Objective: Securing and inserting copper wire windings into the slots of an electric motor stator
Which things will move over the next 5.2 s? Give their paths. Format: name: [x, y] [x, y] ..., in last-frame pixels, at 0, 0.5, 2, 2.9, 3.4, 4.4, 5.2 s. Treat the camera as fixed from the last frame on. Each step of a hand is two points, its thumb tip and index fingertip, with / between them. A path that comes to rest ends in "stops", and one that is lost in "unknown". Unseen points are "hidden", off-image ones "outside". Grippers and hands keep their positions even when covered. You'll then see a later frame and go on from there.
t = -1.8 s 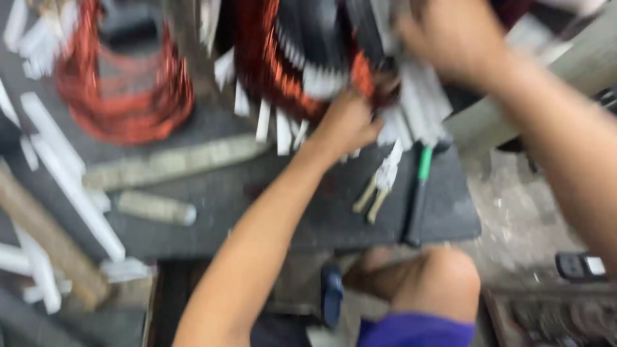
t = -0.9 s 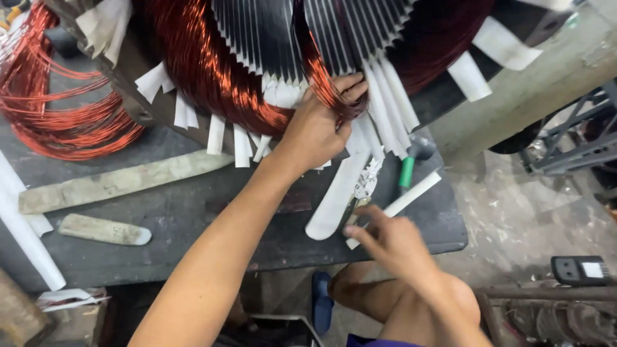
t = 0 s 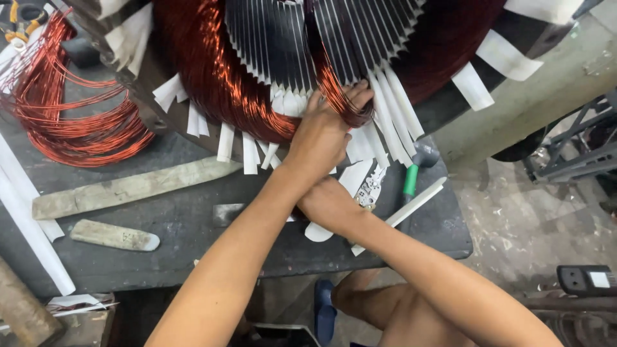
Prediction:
tied copper wire coil bundle: [334, 93] [342, 91] [347, 94] [345, 95] [337, 98] [332, 102] [322, 117]
left hand: [348, 143]/[369, 93] [337, 135]/[366, 100] [334, 134]/[344, 142] [333, 130]/[350, 120] [330, 134]/[342, 115] [331, 131]/[354, 117] [334, 123]/[351, 110]
right hand: [297, 193]/[301, 196] [354, 213]/[350, 198] [366, 72]/[375, 63] [374, 88]/[376, 90] [361, 84]/[384, 88] [373, 78]/[385, 80] [380, 86]/[382, 83]

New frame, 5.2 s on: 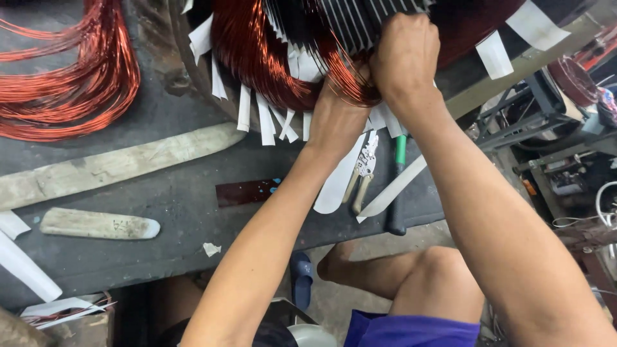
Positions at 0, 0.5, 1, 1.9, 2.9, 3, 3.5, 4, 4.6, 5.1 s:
tied copper wire coil bundle: [343, 77] [334, 78] [337, 83] [339, 80] [336, 87] [337, 73] [336, 86] [339, 87] [355, 71] [347, 88]
left hand: [354, 85]/[378, 70] [358, 75]/[358, 45] [375, 96]/[386, 34] [370, 88]/[381, 27] [365, 80]/[384, 28] [363, 83]/[387, 28] [370, 85]/[385, 28] [370, 80]/[391, 36] [340, 27]/[372, 15] [349, 28]/[345, 38]
right hand: [392, 47]/[395, 44] [398, 98]/[393, 75] [394, 79]/[380, 75] [387, 94]/[377, 86] [391, 87]/[376, 89] [389, 84]/[377, 84] [391, 99]/[374, 94] [396, 92]/[378, 98] [409, 100]/[386, 96] [354, 124]/[366, 95]

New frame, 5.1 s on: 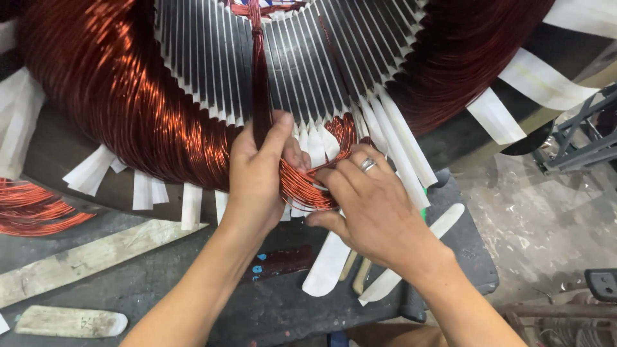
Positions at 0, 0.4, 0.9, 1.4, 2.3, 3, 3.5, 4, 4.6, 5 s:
tied copper wire coil bundle: [294, 180] [295, 179] [295, 180] [293, 183] [294, 182] [295, 182] [293, 175] [295, 169] [293, 160] [293, 160]
left hand: [288, 116]/[290, 125] [301, 126]/[291, 143] [289, 125]/[295, 153] [297, 129]/[286, 144] [298, 131]/[284, 140] [300, 131]/[288, 145] [296, 123]/[289, 139] [297, 124]/[299, 150] [297, 124]/[298, 138] [296, 128]/[297, 140]
right hand: [303, 223]/[325, 182] [298, 204]/[334, 192] [305, 211]/[342, 200] [299, 214]/[336, 199] [299, 209]/[336, 197] [301, 212]/[339, 201] [294, 204]/[332, 192] [295, 197]/[329, 190] [292, 182]/[324, 182] [290, 183]/[324, 183]

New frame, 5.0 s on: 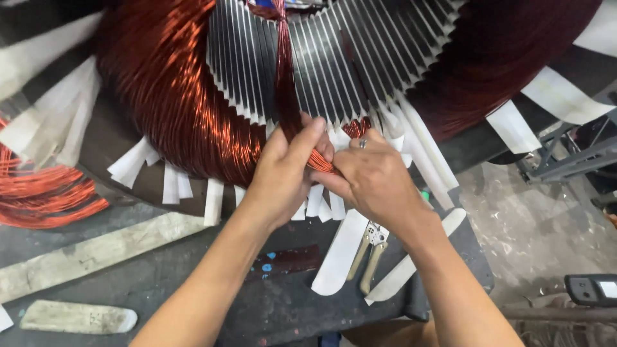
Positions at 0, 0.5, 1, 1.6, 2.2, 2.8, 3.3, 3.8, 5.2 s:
tied copper wire coil bundle: [317, 159] [321, 159] [323, 170] [317, 153] [322, 170] [318, 161] stops
left hand: [324, 127]/[323, 140] [333, 131]/[327, 135] [332, 126]/[331, 150] [306, 113]/[327, 145] [329, 134]/[329, 156] [319, 129]/[323, 137] [319, 131]/[321, 137] stops
right hand: [314, 181]/[345, 183] [317, 179]/[344, 182] [317, 184]/[343, 185] [314, 180]/[341, 181] [319, 188]/[342, 185] [315, 182]/[344, 180] [311, 183]/[336, 174] stops

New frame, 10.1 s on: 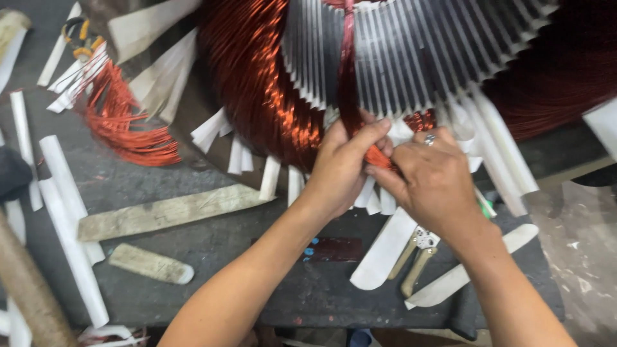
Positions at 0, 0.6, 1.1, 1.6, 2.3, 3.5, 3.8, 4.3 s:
left hand: [386, 122]/[375, 129] [384, 123]/[377, 128] [384, 122]/[376, 126] [385, 123]/[377, 126] [371, 117]/[361, 105] [373, 121]/[366, 107] stops
right hand: [366, 172]/[395, 167] [362, 169]/[383, 155] [362, 169]/[383, 155] [363, 168]/[385, 157] stops

